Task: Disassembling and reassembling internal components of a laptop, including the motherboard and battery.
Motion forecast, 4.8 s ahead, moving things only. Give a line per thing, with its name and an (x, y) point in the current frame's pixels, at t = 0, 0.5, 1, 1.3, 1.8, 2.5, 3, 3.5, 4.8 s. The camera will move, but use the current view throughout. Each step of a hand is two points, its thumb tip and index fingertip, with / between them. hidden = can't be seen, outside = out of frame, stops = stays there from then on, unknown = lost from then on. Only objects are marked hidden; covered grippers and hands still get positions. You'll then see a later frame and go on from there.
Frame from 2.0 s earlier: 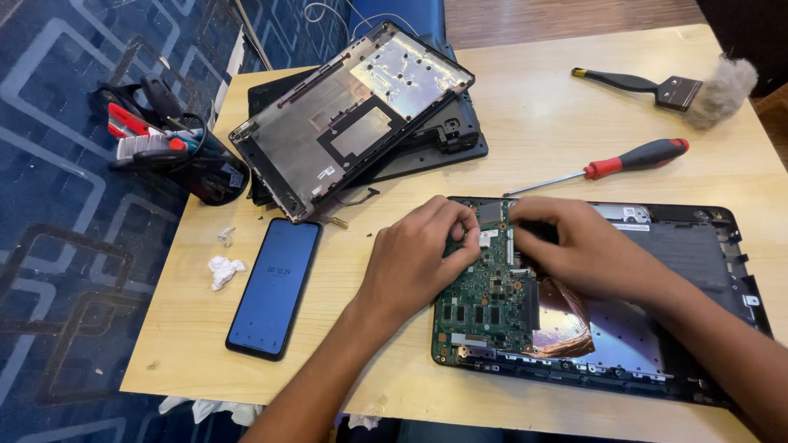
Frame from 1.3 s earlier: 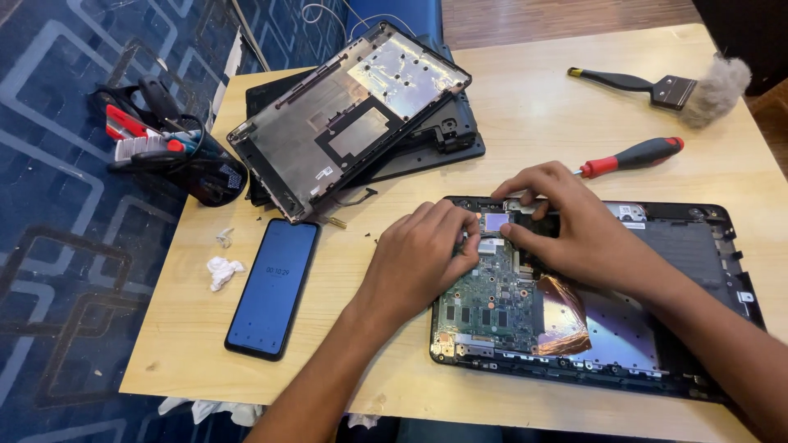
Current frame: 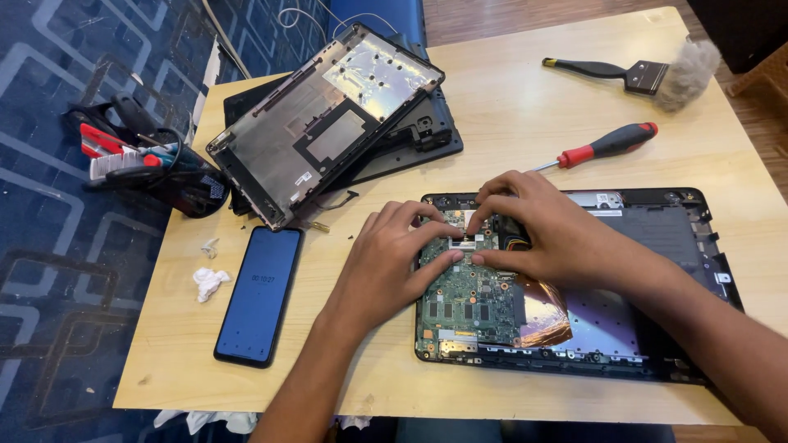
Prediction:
multicolored battery cable: hidden (521, 245) (542, 231) (533, 234) (555, 227) (541, 240) stops
left hand: (460, 257)/(456, 234) (479, 302)/(470, 214) (475, 317)/(472, 219) (477, 318)/(475, 220) (479, 319)/(473, 216) (479, 350)/(449, 267) (486, 344)/(464, 271) (478, 343)/(458, 271) (479, 338)/(454, 272)
right hand: (475, 265)/(471, 234) (500, 302)/(467, 216) (539, 240)/(531, 237) (522, 235)/(513, 219) (542, 198)/(526, 186) (655, 364)/(646, 290) (537, 348)/(525, 313) (545, 353)/(524, 321) unknown

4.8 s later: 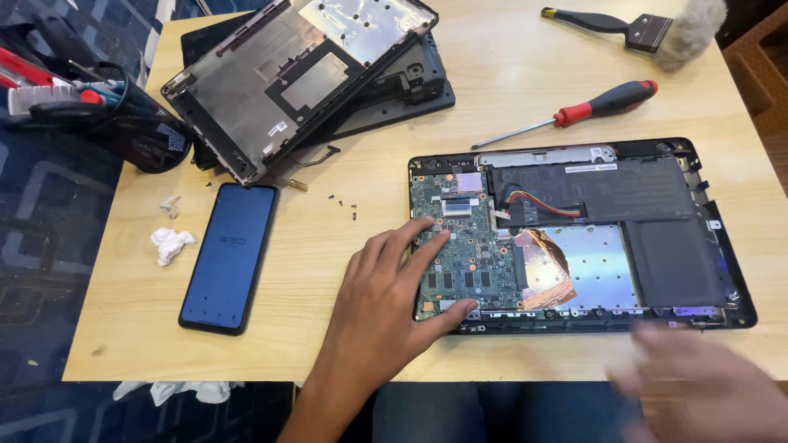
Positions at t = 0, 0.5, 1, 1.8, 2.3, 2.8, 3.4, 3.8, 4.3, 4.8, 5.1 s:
red and black screwdriver: (580, 112) (580, 112) (580, 112) (580, 112) (580, 112) (575, 123) (597, 64) (513, 129) (528, 110) (490, 77) (403, 103)
green laptop motherboard: (463, 250) (469, 245) (469, 254) (473, 249) (476, 254) (484, 255) (477, 252) stops
left hand: (471, 303)/(445, 235) (475, 304)/(452, 235) (481, 314)/(446, 228) (493, 288)/(450, 211) (503, 290)/(461, 208) (493, 292)/(461, 209) (428, 265)/(437, 240) (394, 260)/(409, 270) (404, 265)/(422, 273) (403, 276)/(427, 221) (403, 274)/(427, 221)

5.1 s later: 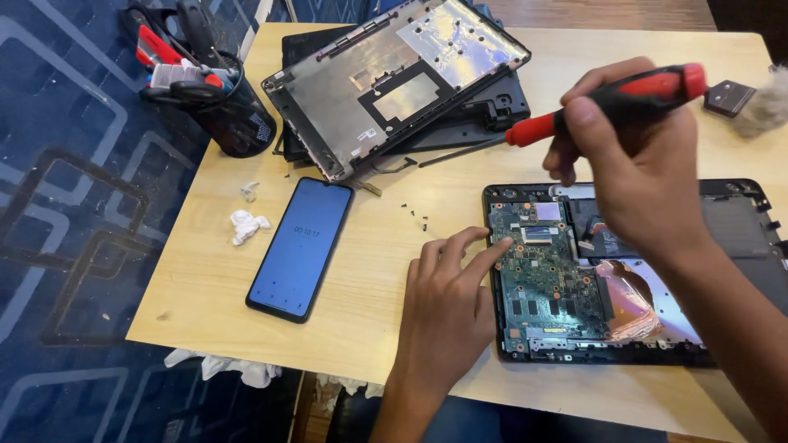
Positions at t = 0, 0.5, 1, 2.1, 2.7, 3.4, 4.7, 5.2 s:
red and black screwdriver: (548, 126) (485, 150) (505, 149) (637, 149) (638, 158) (630, 165) (648, 149) (647, 155)
tiny black screw: (404, 206) (404, 206) (410, 197) (477, 230) (473, 235) (465, 240) (485, 236) (496, 252)
left hand: (476, 286)/(508, 239) (478, 289)/(504, 241) (474, 284)/(503, 245) (463, 249)/(479, 244) (463, 247)/(481, 246) (462, 247)/(477, 249) (474, 253)/(474, 229) (499, 266)/(499, 247)
right hand: (569, 104)/(573, 95) (493, 133)/(498, 125) (515, 129)/(518, 128) (681, 98)/(652, 113) (681, 115)/(651, 123) (669, 124)/(644, 127) (663, 120)/(644, 120) (659, 122)/(645, 123)

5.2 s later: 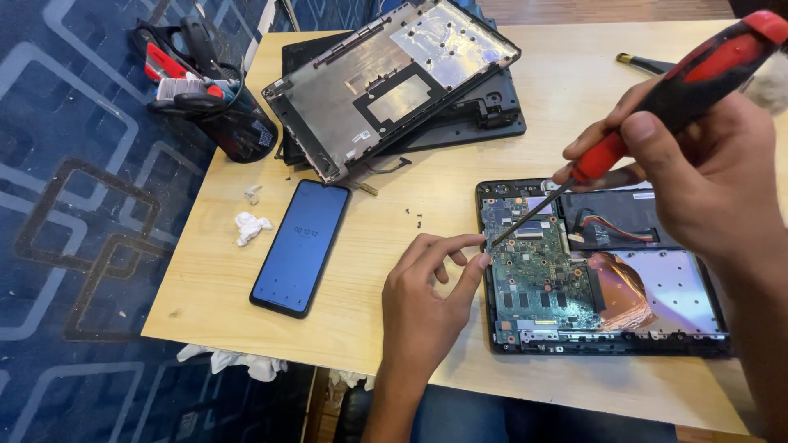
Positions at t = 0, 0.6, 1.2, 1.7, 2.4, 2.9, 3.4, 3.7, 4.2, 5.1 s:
red and black screwdriver: (613, 148) (599, 155) (592, 164) (590, 165) (585, 173) (585, 178) (591, 170) (594, 168) (587, 173) (586, 168)
tiny black screw: (488, 247) (483, 253) (485, 255) (485, 254) (486, 255) (486, 253) (484, 251) (483, 251) (481, 251) (504, 251)
left hand: (485, 260)/(486, 242) (486, 263)/(485, 256) (488, 265)/(483, 258) (487, 266)/(483, 258) (488, 264)/(483, 260) (487, 262)/(482, 257) (479, 260)/(480, 253) (478, 260)/(481, 255) (478, 260)/(481, 254) (510, 281)/(493, 236)
right hand: (627, 115)/(617, 116) (611, 126)/(598, 127) (598, 143)/(589, 133) (593, 149)/(584, 139) (585, 159)/(577, 149) (577, 173)/(576, 154) (588, 162)/(589, 141) (592, 156)/(594, 140) (583, 165)/(590, 143) (570, 162)/(574, 148)

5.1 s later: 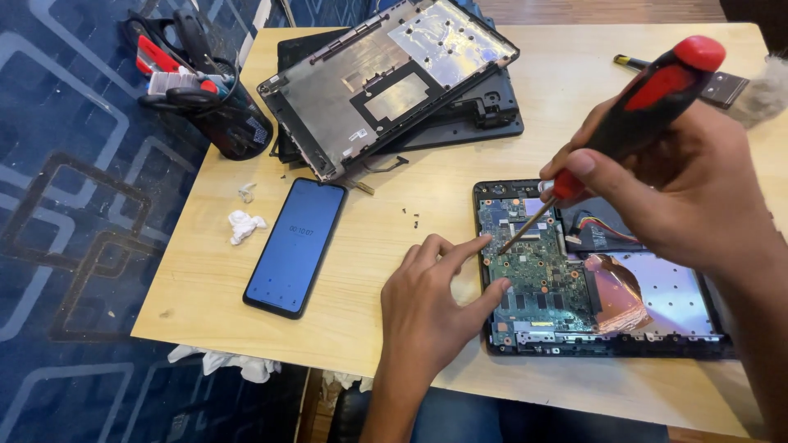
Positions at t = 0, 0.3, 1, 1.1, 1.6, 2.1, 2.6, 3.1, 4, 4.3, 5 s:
red and black screwdriver: (584, 170) (568, 173) (552, 182) (554, 181) (541, 179) hidden hidden hidden hidden hidden hidden
tiny black screw: (500, 252) (489, 258) (484, 261) (484, 261) (484, 260) hidden hidden hidden hidden hidden hidden
left hand: (505, 282)/(489, 237) (504, 283)/(488, 237) (504, 284)/(489, 236) (504, 284)/(489, 235) (504, 279)/(487, 234) (618, 117)/(646, 71) (630, 104)/(665, 68) (626, 116)/(661, 95) (633, 113)/(650, 120) (646, 106)/(657, 97) (663, 105)/(672, 82)
right hand: (567, 163)/(571, 149) (552, 169)/(555, 150) (536, 181)/(539, 164) (537, 180)/(539, 165) (513, 197)/(535, 161) (529, 190)/(553, 156) (534, 205)/(540, 124) (538, 207)/(546, 207) (512, 209)/(540, 225) (553, 211)/(578, 223) (529, 209)/(540, 218)

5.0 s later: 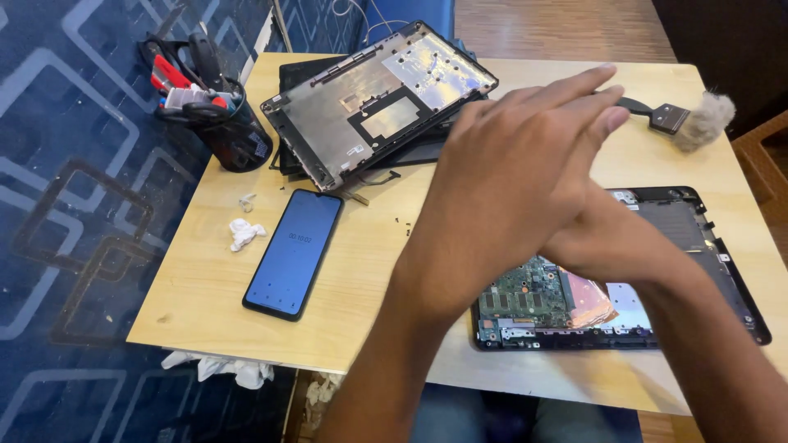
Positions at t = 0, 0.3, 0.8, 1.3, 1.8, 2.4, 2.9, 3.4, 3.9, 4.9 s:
red and black screwdriver: hidden hidden hidden hidden hidden hidden hidden (640, 116) (489, 158) (656, 104)
left hand: (614, 124)/(622, 107) (656, 130)/(650, 134) (648, 142)/(652, 134) (603, 113)/(606, 117) (602, 109)/(604, 71) (582, 109)/(588, 76) (615, 115)/(628, 78) (438, 297)/(473, 259) (439, 301)/(473, 263) (514, 120)/(513, 121)
right hand: (512, 213)/(521, 220) (468, 211)/(471, 216) (507, 228)/(515, 230) (485, 226)/(473, 174) (510, 223)/(517, 221) (502, 215)/(493, 199) (521, 211)/(526, 208) (650, 97)/(673, 87) (479, 168)/(494, 139) (672, 80)/(698, 75)

